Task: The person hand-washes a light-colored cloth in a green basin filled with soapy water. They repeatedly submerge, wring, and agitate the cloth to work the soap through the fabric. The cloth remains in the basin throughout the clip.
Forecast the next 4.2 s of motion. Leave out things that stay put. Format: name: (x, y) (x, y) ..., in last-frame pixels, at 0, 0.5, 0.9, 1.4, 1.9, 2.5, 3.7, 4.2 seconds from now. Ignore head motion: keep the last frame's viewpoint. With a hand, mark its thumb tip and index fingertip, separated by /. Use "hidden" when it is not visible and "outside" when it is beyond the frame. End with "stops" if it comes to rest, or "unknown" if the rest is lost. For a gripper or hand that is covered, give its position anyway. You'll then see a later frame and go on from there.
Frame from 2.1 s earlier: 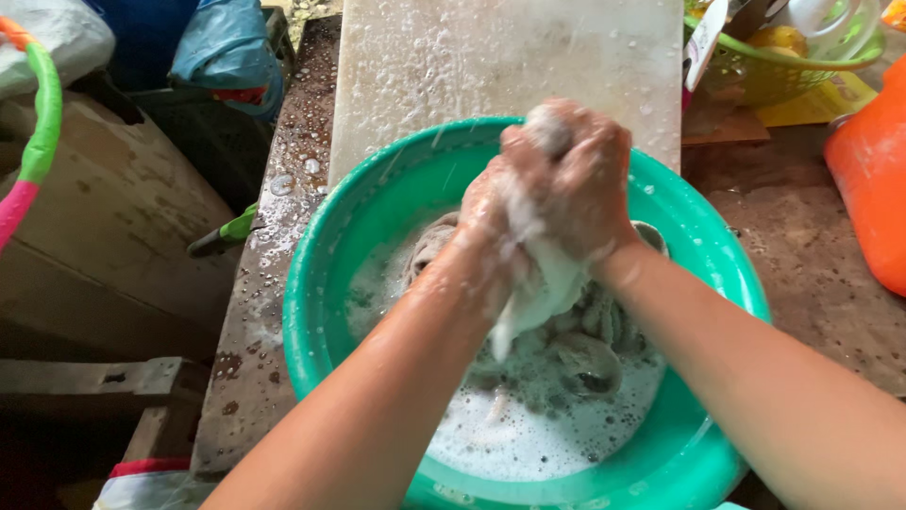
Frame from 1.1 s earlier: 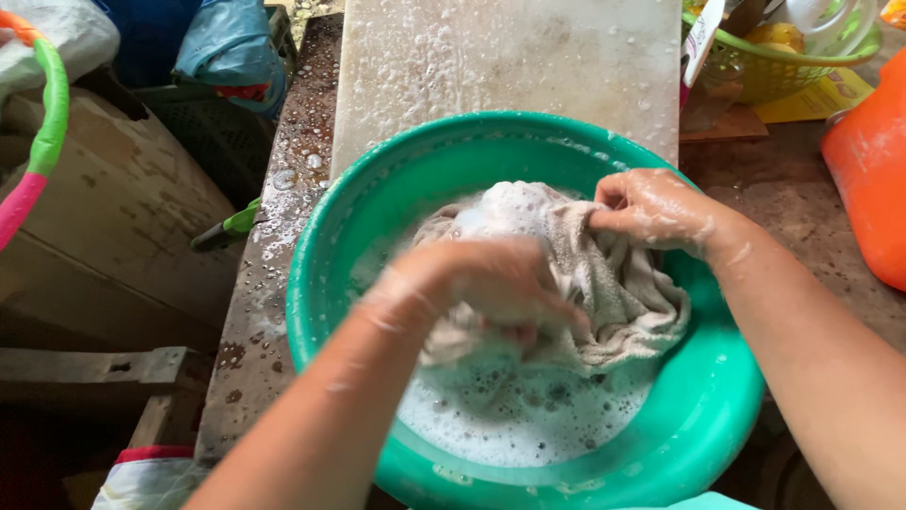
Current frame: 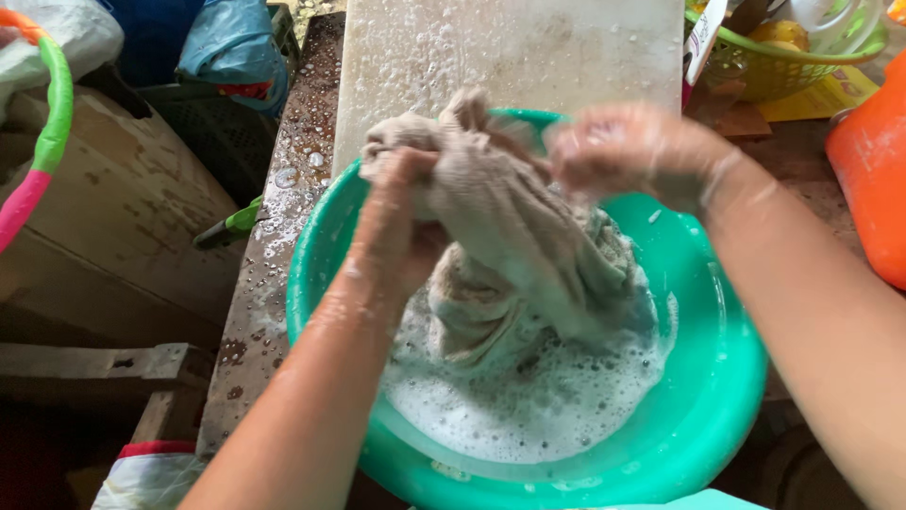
wet beige cloth: (510, 241) (507, 267) (568, 211) (560, 261) (552, 280) (543, 300) (548, 316) (548, 290)
left hand: (428, 161)/(454, 148) (436, 191)/(422, 181) (573, 227)/(535, 185) (527, 190)/(518, 207) (517, 149)/(564, 160) (521, 139)/(559, 156) (544, 159)/(554, 171) (543, 149)/(603, 191)
right hand: (564, 165)/(547, 150) (586, 187)/(593, 177) (671, 0)/outside (626, 54)/(631, 41) (553, 137)/(544, 127) (517, 151)/(540, 152) (486, 119)/(524, 164) (581, 63)/(623, 108)

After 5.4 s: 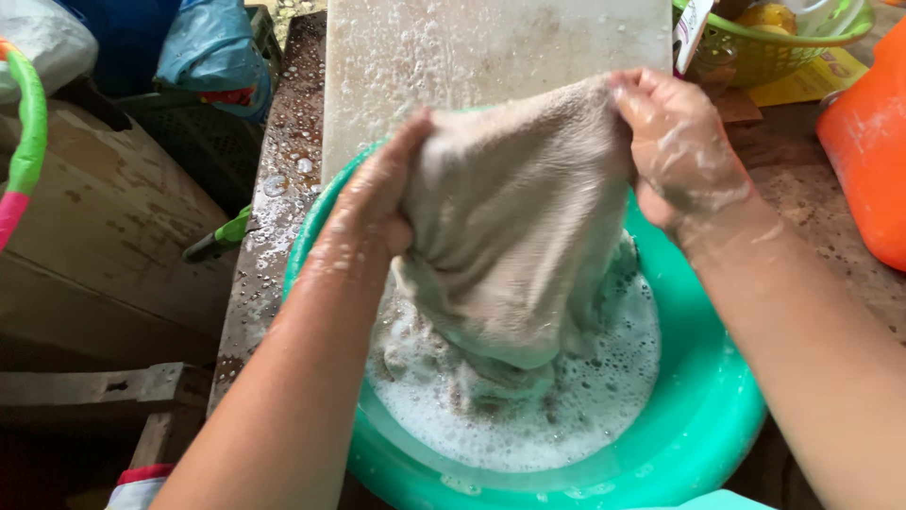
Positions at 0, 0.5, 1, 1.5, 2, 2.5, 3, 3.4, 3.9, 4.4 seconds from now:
wet beige cloth: (512, 241) (544, 256) (530, 310) (507, 286) (534, 312) (526, 271) (554, 325) (593, 269) (547, 314) (511, 296)
left hand: (417, 108)/(454, 140) (487, 129)/(530, 140) (502, 120)/(530, 131) (422, 97)/(438, 115) (516, 133)/(545, 144) (470, 99)/(492, 115) (591, 267)/(569, 254) (604, 294)/(568, 254) (521, 243)/(508, 228) (417, 124)/(428, 149)
right hand: (594, 97)/(579, 103) (534, 87)/(514, 93) (492, 153)/(520, 139) (538, 218)/(537, 203) (470, 121)/(474, 144) (584, 133)/(605, 138) (590, 246)/(584, 234) (752, 96)/(738, 87) (594, 236)/(591, 228) (549, 233)/(542, 214)

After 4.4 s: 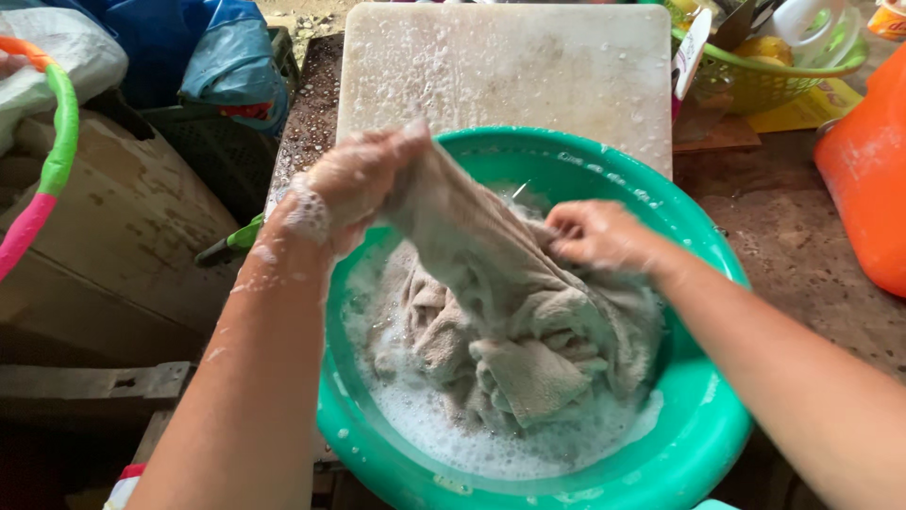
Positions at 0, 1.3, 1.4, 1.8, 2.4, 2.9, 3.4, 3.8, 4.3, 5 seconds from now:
wet beige cloth: (517, 305) (547, 294) (548, 301) (534, 305) (525, 286) (555, 314) (539, 289) (532, 300) (554, 292) (538, 302)
left hand: (432, 136)/(441, 159) (518, 145)/(539, 147) (509, 143)/(533, 152) (453, 144)/(474, 162) (421, 129)/(459, 147) (512, 164)/(537, 183) (510, 201)/(508, 193) (450, 142)/(483, 160) (492, 182)/(513, 184) (497, 90)/(513, 152)
right hand: (556, 244)/(549, 226) (508, 159)/(525, 155) (520, 149)/(541, 145) (550, 216)/(547, 218) (573, 202)/(562, 179) (502, 147)/(535, 155) (637, 75)/(670, 116) (573, 249)/(573, 219) (565, 151)/(555, 144) (547, 141)/(517, 143)

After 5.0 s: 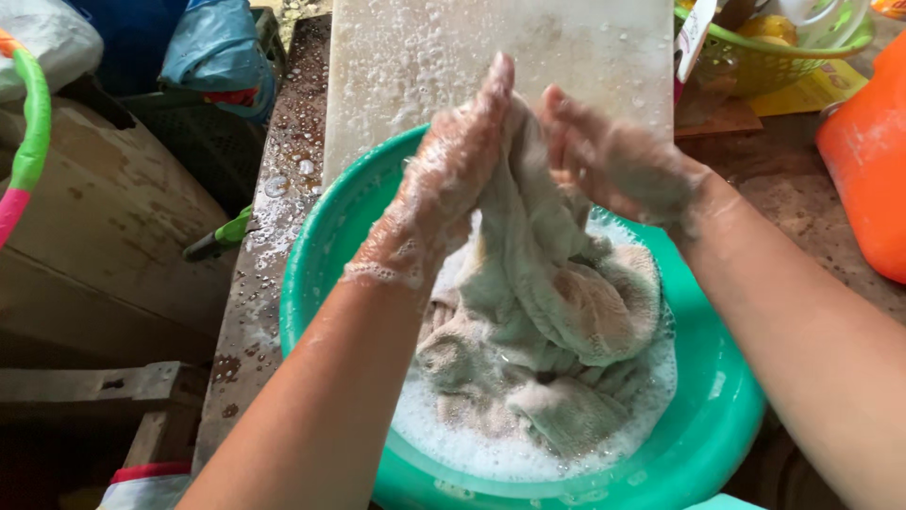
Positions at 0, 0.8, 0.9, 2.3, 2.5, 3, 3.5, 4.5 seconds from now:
wet beige cloth: (538, 297) (547, 270) (557, 299) (575, 290) (559, 279) (554, 324) (550, 312) (521, 257)
left hand: (493, 77)/(510, 142) (450, 139)/(499, 146) (491, 136)/(537, 140) (564, 243)/(559, 248) (509, 176)/(516, 186) (515, 130)/(555, 138) (509, 122)/(547, 147) (427, 111)/(465, 112)
right hand: (546, 130)/(515, 132) (560, 140)/(548, 119) (477, 129)/(483, 133) (602, 41)/(620, 86) (586, 100)/(599, 128) (468, 150)/(497, 157) (506, 136)/(536, 159) (592, 187)/(578, 165)

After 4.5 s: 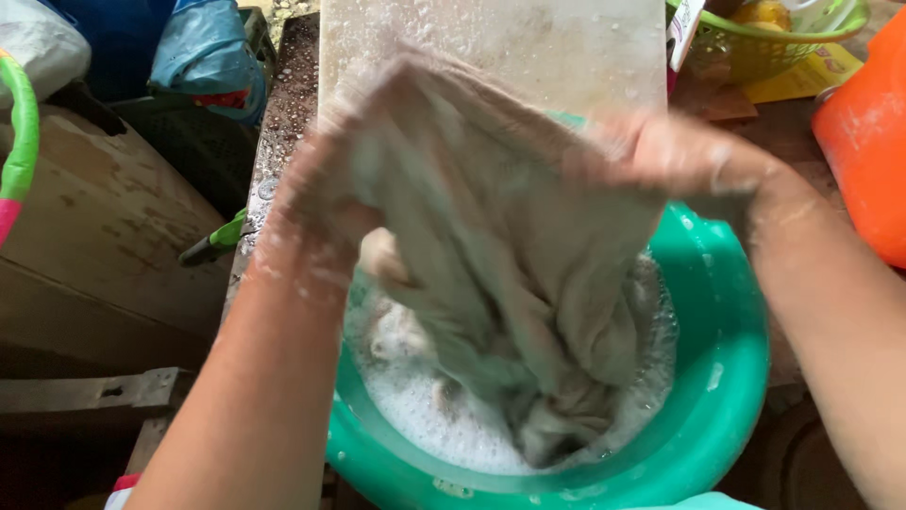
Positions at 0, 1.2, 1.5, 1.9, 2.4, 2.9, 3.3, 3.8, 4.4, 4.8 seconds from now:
wet beige cloth: (510, 255) (505, 275) (506, 320) (537, 305) (554, 253) (557, 242) (468, 280) (528, 252) (515, 295) (543, 273)
left hand: (407, 111)/(447, 110) (395, 72)/(445, 95) (489, 224)/(494, 243) (496, 257)/(515, 241) (448, 236)/(462, 217) (485, 205)/(499, 198) (324, 57)/(399, 41) (455, 111)/(491, 129) (492, 167)/(477, 187) (549, 203)/(518, 186)
right hand: (579, 182)/(564, 160) (550, 197)/(538, 203) (568, 224)/(577, 223) (561, 224)/(548, 213) (704, 47)/(680, 29) (708, 96)/(678, 68) (538, 133)/(510, 126) outside/(612, 6) (573, 104)/(583, 131) outside/(593, 27)

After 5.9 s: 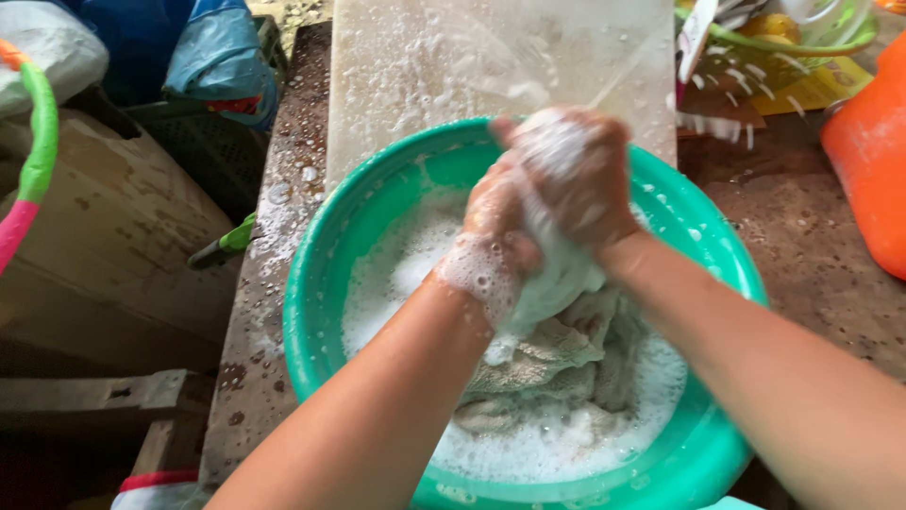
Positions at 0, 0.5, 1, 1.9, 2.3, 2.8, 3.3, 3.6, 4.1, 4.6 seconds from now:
wet beige cloth: (549, 305) (510, 284) (517, 305) (546, 305) (532, 297) (541, 277) (509, 265) (537, 317) (539, 300) (516, 286)
left hand: (531, 148)/(540, 146) (470, 88)/(457, 93) (520, 262)/(499, 253) (503, 140)/(538, 145) (507, 99)/(543, 135) (543, 216)/(522, 206) (411, 66)/(456, 105) (517, 150)/(538, 153) (530, 138)/(558, 151) (525, 139)/(530, 171)
right hand: (482, 153)/(501, 165) (576, 149)/(584, 135) (553, 240)/(521, 192) (474, 141)/(515, 125) (522, 131)/(550, 138) (641, 49)/(604, 61) (573, 143)/(563, 147) (466, 149)/(484, 160) (520, 140)/(547, 161) (540, 129)/(528, 134)

